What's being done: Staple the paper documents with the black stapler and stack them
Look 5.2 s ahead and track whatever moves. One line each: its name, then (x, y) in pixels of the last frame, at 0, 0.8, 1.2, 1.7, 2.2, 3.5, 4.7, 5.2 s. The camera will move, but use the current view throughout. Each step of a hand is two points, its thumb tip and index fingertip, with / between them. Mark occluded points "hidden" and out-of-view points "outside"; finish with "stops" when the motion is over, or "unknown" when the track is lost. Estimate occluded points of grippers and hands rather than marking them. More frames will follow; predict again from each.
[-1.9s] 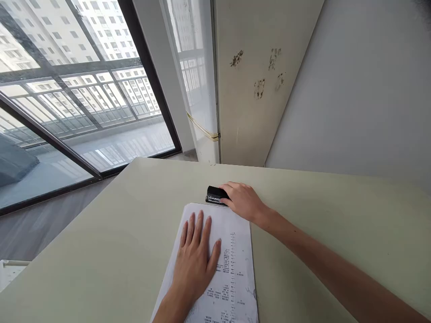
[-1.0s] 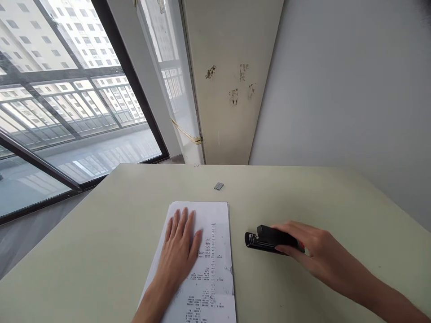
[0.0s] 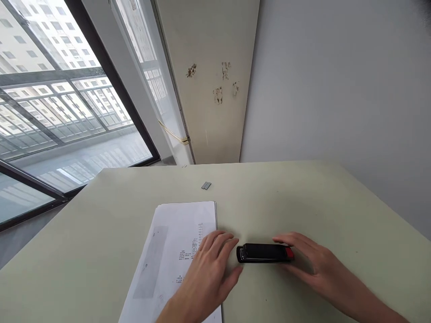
left hand: (238, 268)/(243, 242) (251, 264)/(247, 249) (250, 264)/(246, 249) (251, 265)/(246, 250) (248, 258)/(247, 251) (234, 260)/(233, 252) (206, 189)/(206, 183) (211, 197)/(210, 191)
right hand: (282, 260)/(273, 243) (288, 242)/(276, 245) (288, 245)/(276, 245) (286, 244)/(277, 247) (286, 246)/(278, 245) (287, 261)/(279, 249) unknown

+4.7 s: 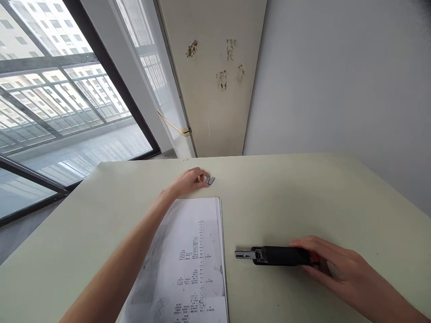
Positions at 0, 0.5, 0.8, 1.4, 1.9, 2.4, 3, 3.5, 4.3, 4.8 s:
strip of staples: (209, 180) (209, 186) (210, 185) (267, 259) (263, 262) (242, 252) (247, 256) stops
left hand: (208, 185)/(208, 178) (214, 193)/(212, 186) (214, 190)/(211, 184) (273, 283)/(275, 250) (256, 283)/(276, 259) (245, 256)/(247, 251) (248, 257)/(250, 253) (253, 254)/(251, 252) (247, 259)/(258, 259) (245, 261)/(255, 253)

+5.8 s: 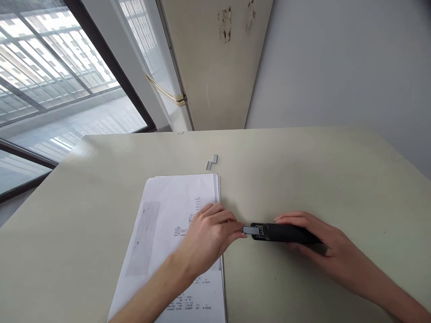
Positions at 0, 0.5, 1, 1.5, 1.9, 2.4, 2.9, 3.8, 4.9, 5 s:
black stapler: (286, 233) (286, 233) (285, 234) (288, 234) (287, 234) (288, 234) (291, 234) (299, 236) stops
left hand: (247, 233)/(244, 232) (250, 235)/(251, 229) (252, 235)/(252, 229) (251, 237)/(251, 230) (251, 236)/(253, 229) (255, 236)/(256, 230) (262, 240)/(263, 233) (255, 242)/(256, 232) (275, 238)/(264, 230) (275, 238)/(264, 230)
right hand: (288, 240)/(277, 227) (287, 240)/(278, 230) (288, 241)/(278, 230) (310, 229)/(296, 220) (315, 226)/(298, 225) (314, 228)/(299, 226) (314, 227)/(298, 226) (307, 244)/(294, 228) (302, 245)/(291, 229) (303, 245)/(291, 228)

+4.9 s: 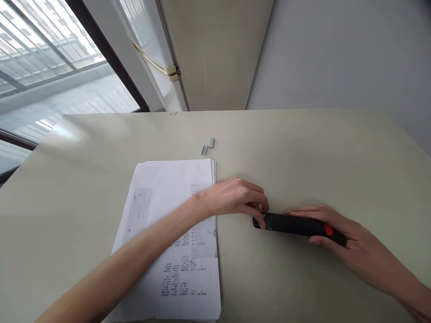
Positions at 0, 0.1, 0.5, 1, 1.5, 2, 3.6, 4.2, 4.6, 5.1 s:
black stapler: (298, 225) (297, 225) (297, 225) (293, 225) (313, 227) (322, 230) (361, 218) (351, 195) (343, 185) (329, 184)
thin set of printed sheets: (170, 226) (170, 226) (170, 226) (170, 226) (166, 235) (164, 234) (277, 253) (275, 251) (273, 241) (270, 247)
left hand: (273, 227)/(262, 218) (274, 227)/(262, 218) (260, 224)/(257, 216) (190, 284)/(191, 236) outside/(175, 282) outside/(156, 313) outside (273, 305)/(276, 256) (283, 259)/(284, 210) (277, 252)/(276, 209)
right hand: (302, 234)/(290, 217) (302, 234)/(289, 216) (304, 235)/(290, 216) (295, 237)/(288, 219) (316, 237)/(307, 220) (324, 242)/(312, 221) (345, 222)/(333, 211) (340, 203)/(321, 194) (332, 193)/(316, 184) (315, 148)/(293, 151)

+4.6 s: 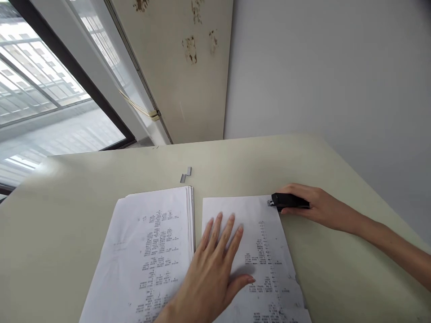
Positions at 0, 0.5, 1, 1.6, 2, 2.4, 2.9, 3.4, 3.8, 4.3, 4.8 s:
black stapler: (290, 202) (282, 202) (279, 206) (279, 206) (281, 206) (292, 203) (288, 204) (291, 203) (278, 193) (250, 182) (247, 182)
left hand: (254, 277)/(248, 229) (250, 271)/(243, 230) (249, 275)/(241, 234) (249, 274)/(242, 234) (248, 274)/(242, 234) (247, 275)/(242, 235) (248, 276)/(243, 235) (249, 275)/(242, 234) (248, 279)/(243, 238) (247, 283)/(243, 242) (246, 282)/(243, 242)
right hand: (282, 210)/(274, 203) (265, 174)/(256, 175) (255, 178)/(254, 177) (256, 182)/(254, 178) (254, 182)/(251, 176) (251, 186)/(249, 176) (274, 198)/(266, 184) (290, 208)/(283, 202) (280, 194)/(276, 191) (253, 183)/(250, 181) (253, 186)/(248, 169)

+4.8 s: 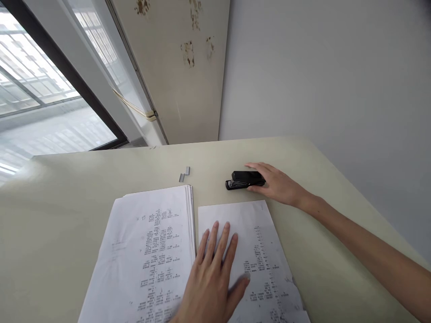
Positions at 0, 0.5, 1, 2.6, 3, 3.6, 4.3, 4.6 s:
black stapler: (245, 180) (246, 180) (246, 180) (246, 180) (244, 181) (241, 194) (236, 205) (235, 205)
thin set of printed sheets: (242, 266) (241, 266) (260, 255) (331, 211) stops
thick stack of printed papers: (145, 256) (145, 256) (145, 256) (145, 256) (144, 258) (127, 255) stops
left hand: (246, 274)/(242, 236) (231, 262)/(234, 231) (200, 242)/(195, 213) (194, 243)/(195, 215) (191, 244)/(193, 216) (177, 238)/(178, 212) (191, 186)/(188, 171) (196, 189)/(194, 172)
right hand: (250, 185)/(245, 169) (232, 313)/(231, 268) (256, 280)/(248, 249) (334, 196)/(326, 180) (250, 188)/(245, 170) (243, 195)/(239, 187) (239, 206)/(233, 199) (238, 207)/(233, 199)

